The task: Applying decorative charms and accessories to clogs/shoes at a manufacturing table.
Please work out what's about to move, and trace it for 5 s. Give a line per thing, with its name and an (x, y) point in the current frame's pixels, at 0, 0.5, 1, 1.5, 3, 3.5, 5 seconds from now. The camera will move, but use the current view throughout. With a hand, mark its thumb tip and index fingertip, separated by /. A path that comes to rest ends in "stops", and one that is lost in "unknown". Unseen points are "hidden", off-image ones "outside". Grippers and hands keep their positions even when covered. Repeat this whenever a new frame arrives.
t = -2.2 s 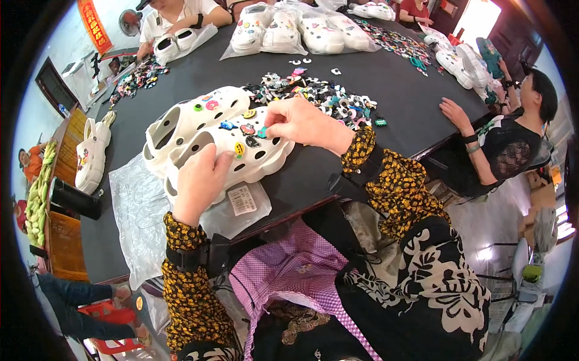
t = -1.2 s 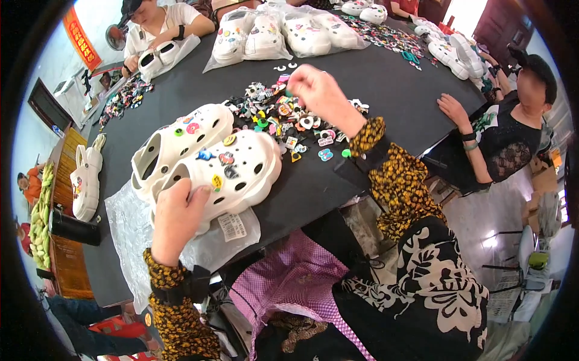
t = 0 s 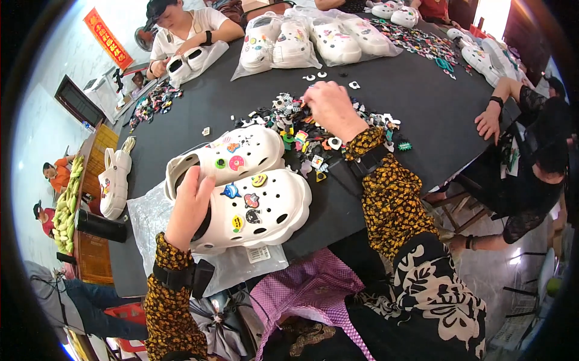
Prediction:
white clog with shark and yellow charms: (248, 209) (251, 210) (249, 213) hidden (255, 214) stops
right hand: (312, 101)/(308, 101) (318, 106)/(313, 103) (300, 119)/(297, 115) (306, 118)/(304, 114) (255, 132)/(254, 133) (257, 132)/(256, 133) (261, 132)/(256, 130)

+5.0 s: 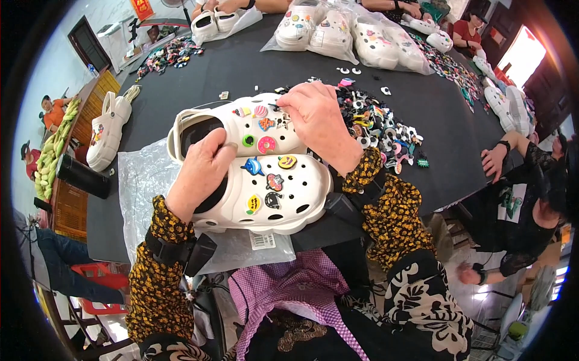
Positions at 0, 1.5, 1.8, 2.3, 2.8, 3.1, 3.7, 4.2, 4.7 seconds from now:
white clog with shark and yellow charms: (263, 192) (263, 191) (263, 190) (259, 188) (258, 187) (250, 202) (240, 200) (249, 196) (286, 200)
white clog with pink donut charm: (244, 130) (243, 128) (245, 126) (243, 124) (233, 125) (246, 121) (211, 124) (220, 112) (256, 110)
clear plastic bag with barcode: (199, 230) (199, 230) (199, 230) (199, 230) (199, 230) (199, 230) (199, 230) (199, 230) (147, 238)
left hand: (230, 145)/(221, 149) (227, 141)/(227, 136) (227, 141)/(226, 136) (224, 137)/(222, 135) (225, 136)/(222, 131) (230, 125)/(227, 113) (207, 271)/(184, 238) (181, 249)/(186, 230) (110, 229)/(111, 214)
right hand: (287, 107)/(283, 104) (280, 119)/(278, 116) (279, 119)/(276, 119) (293, 92)/(280, 90) (269, 131)/(257, 124) (251, 185)/(246, 177) (244, 192)/(228, 168) (244, 185)/(242, 151) (274, 187)/(279, 156)

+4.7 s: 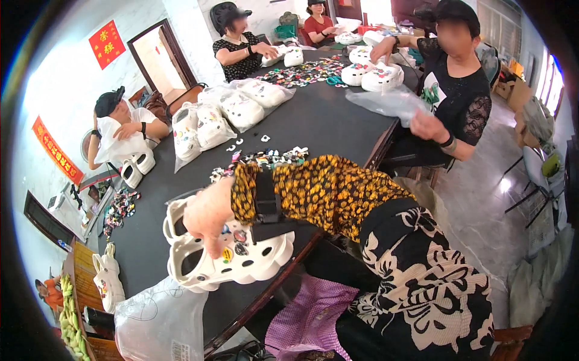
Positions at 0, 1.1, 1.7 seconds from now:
white clog with pink donut charm: (183, 217) (196, 172) (196, 172)
clear plastic bag with barcode: (161, 323) (119, 256) (150, 232)
left hand: (143, 339)/(139, 330) (192, 331)/(169, 302) (161, 292)/(154, 276)
right hand: (220, 256)/(215, 235) (141, 208)/(131, 196) (175, 306)/(141, 283)

